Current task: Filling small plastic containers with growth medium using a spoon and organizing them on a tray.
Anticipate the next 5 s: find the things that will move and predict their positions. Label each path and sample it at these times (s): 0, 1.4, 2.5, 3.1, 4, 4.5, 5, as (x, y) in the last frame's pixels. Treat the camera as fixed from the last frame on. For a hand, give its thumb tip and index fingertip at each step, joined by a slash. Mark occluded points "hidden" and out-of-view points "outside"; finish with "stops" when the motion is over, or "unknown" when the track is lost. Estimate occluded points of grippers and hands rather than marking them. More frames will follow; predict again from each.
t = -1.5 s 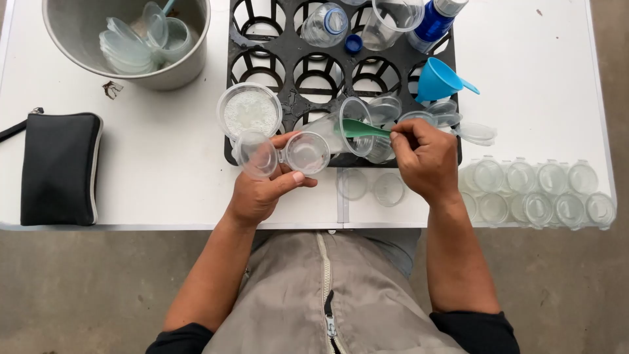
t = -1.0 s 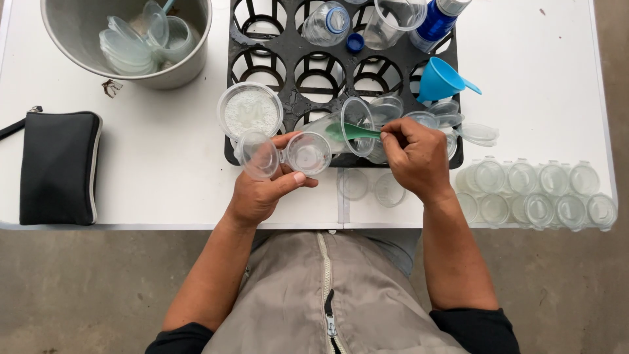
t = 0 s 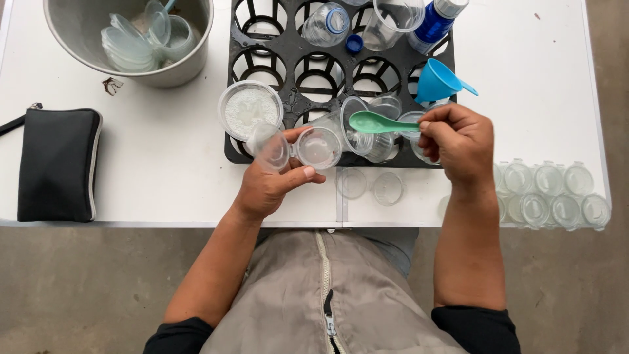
green plastic spoon: (385, 124) (365, 138) (371, 127) (387, 122) (357, 128) (365, 128) (387, 140)
small clear hinged-lid container: (317, 148) (327, 137) (329, 135) (328, 148) (307, 162) (309, 160) (327, 161)
left hand: (314, 172)/(308, 127) (325, 163)/(321, 116) (327, 160)/(322, 114) (326, 171)/(321, 125) (303, 184)/(299, 141) (305, 182)/(301, 141) (325, 184)/(322, 142)
right hand: (426, 124)/(420, 121) (407, 144)/(403, 145) (412, 141)/(413, 141) (428, 132)/(426, 132) (383, 125)/(378, 126) (397, 127)/(394, 125) (426, 135)/(423, 132)

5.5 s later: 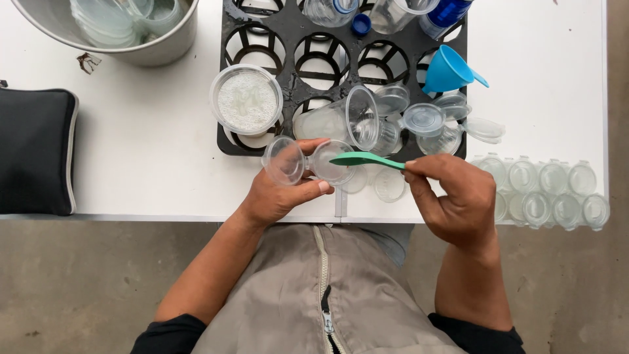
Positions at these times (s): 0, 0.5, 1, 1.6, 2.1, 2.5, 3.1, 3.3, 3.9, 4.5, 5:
green plastic spoon: (372, 158) (372, 164) (369, 168) (351, 180) (346, 198) (347, 198) (337, 194) (341, 194) (336, 193) (338, 185) (345, 188)
small clear hinged-lid container: (332, 161) (330, 163) (330, 166) (339, 179) (335, 193) (331, 191) stops
left hand: (328, 186)/(326, 141) (326, 186)/(325, 143) (324, 187)/(325, 145) (330, 200)/(331, 158) (326, 207)/(329, 166) (316, 210)/(320, 172) (313, 208)/(318, 170) (315, 205)/(320, 165) stops
right hand: (411, 167)/(405, 163) (410, 176)/(408, 178) (405, 178)/(401, 182) (359, 186)/(360, 193) (347, 197)/(345, 199) (351, 203)/(349, 204) (341, 199)/(338, 199) (347, 200)/(344, 201) (342, 198)/(338, 197) (342, 188)/(339, 188) (349, 192)/(346, 192)

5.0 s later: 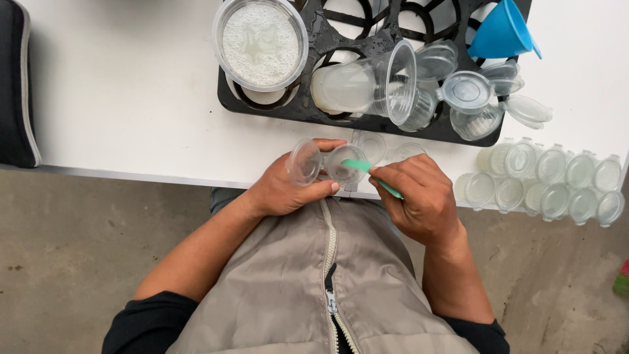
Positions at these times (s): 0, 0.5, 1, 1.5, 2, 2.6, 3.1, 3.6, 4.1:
green plastic spoon: (371, 170) (360, 175) (363, 165) (361, 178) (369, 165) (367, 165) (368, 166) (386, 173) (388, 176)
right hand: (374, 174)/(371, 175) (367, 180)/(362, 181) (367, 170)/(363, 170) (363, 185)/(361, 183) (372, 171)/(367, 172) (370, 170)/(368, 171) (371, 172)/(370, 173) (395, 182)/(392, 180) (396, 186)/(392, 182)

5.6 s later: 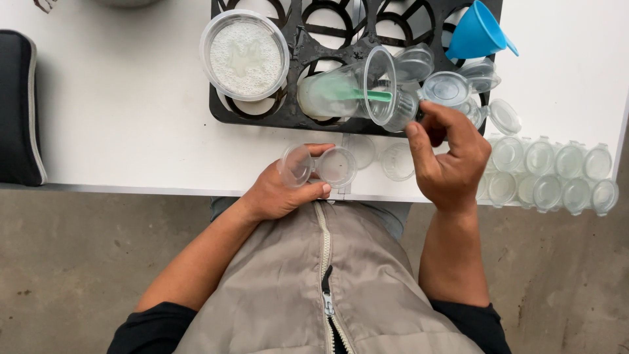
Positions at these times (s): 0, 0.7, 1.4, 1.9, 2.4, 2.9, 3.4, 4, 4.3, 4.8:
small clear hinged-lid container: (335, 167) (339, 173) (377, 182) (334, 184) (324, 170) (330, 167) stops
left hand: (324, 187)/(330, 145) (332, 192)/(338, 146) (306, 178)/(319, 144) (289, 162)/(299, 154) (291, 163)/(299, 152) (313, 164)/(315, 152) (314, 165)/(318, 154) (316, 159)/(320, 156) (323, 153)/(320, 159) (320, 155)/(319, 160)
right hand: (415, 121)/(422, 105) (338, 195)/(347, 151) (372, 208)/(397, 153) (331, 202)/(344, 161) (322, 187)/(330, 149) (330, 199)/(348, 136) (344, 160)/(336, 156) stops

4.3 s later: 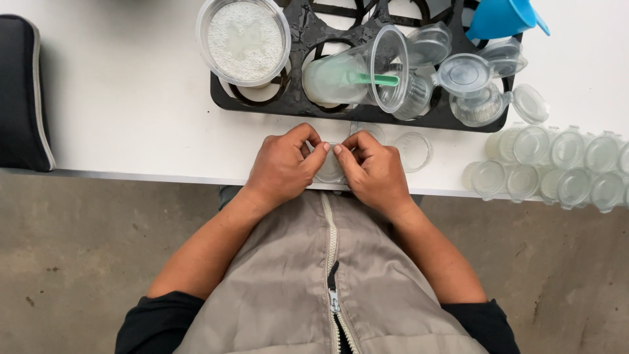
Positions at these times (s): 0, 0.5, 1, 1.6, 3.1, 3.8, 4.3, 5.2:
small clear hinged-lid container: (329, 164) (330, 164) (330, 165) (331, 164) (329, 165) (391, 198) (456, 185) (554, 203)
left hand: (323, 145)/(320, 152) (320, 147)/(319, 153) (313, 159)/(321, 153) (306, 158)/(320, 154) (307, 165)/(318, 149) (377, 196)/(385, 166) (453, 207)/(448, 169) (480, 239)/(482, 206)
right hand: (343, 148)/(343, 153) (347, 151)/(342, 152) (347, 168)/(341, 147) (318, 170)/(342, 149) (314, 183)/(336, 142) (398, 225)/(404, 162) (450, 212)/(493, 193) (548, 223)/(558, 223)

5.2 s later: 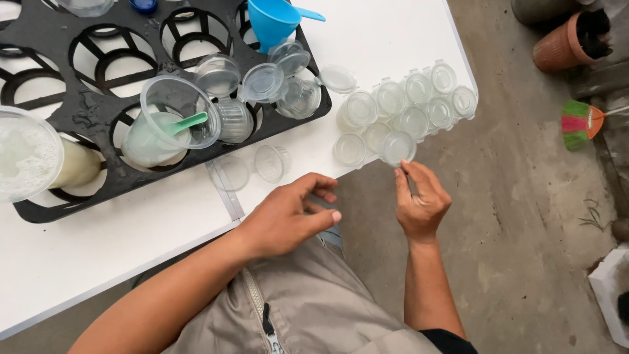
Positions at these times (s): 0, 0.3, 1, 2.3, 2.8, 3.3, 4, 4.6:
green plastic spoon: (179, 126) (179, 126) (179, 126) (179, 126) (179, 126) (185, 131) (194, 122) (189, 133)
small clear hinged-lid container: (397, 148) (384, 138) stops
small clear hinged-lid container: (271, 162) (271, 162) (271, 162) (197, 215) (177, 205) (181, 201) stops
left hand: (335, 216)/(333, 185) (296, 218)/(304, 188) (255, 215)/(259, 187) (206, 243)/(169, 195) (178, 228)/(130, 193) (174, 225)/(129, 195) stops
right hand: (399, 167)/(403, 164) (389, 156)/(392, 151) (389, 161)/(398, 153) (199, 234)/(187, 230) (206, 138)/(195, 132) (186, 132)/(180, 126) (206, 125)/(205, 116) (202, 116)/(195, 116)

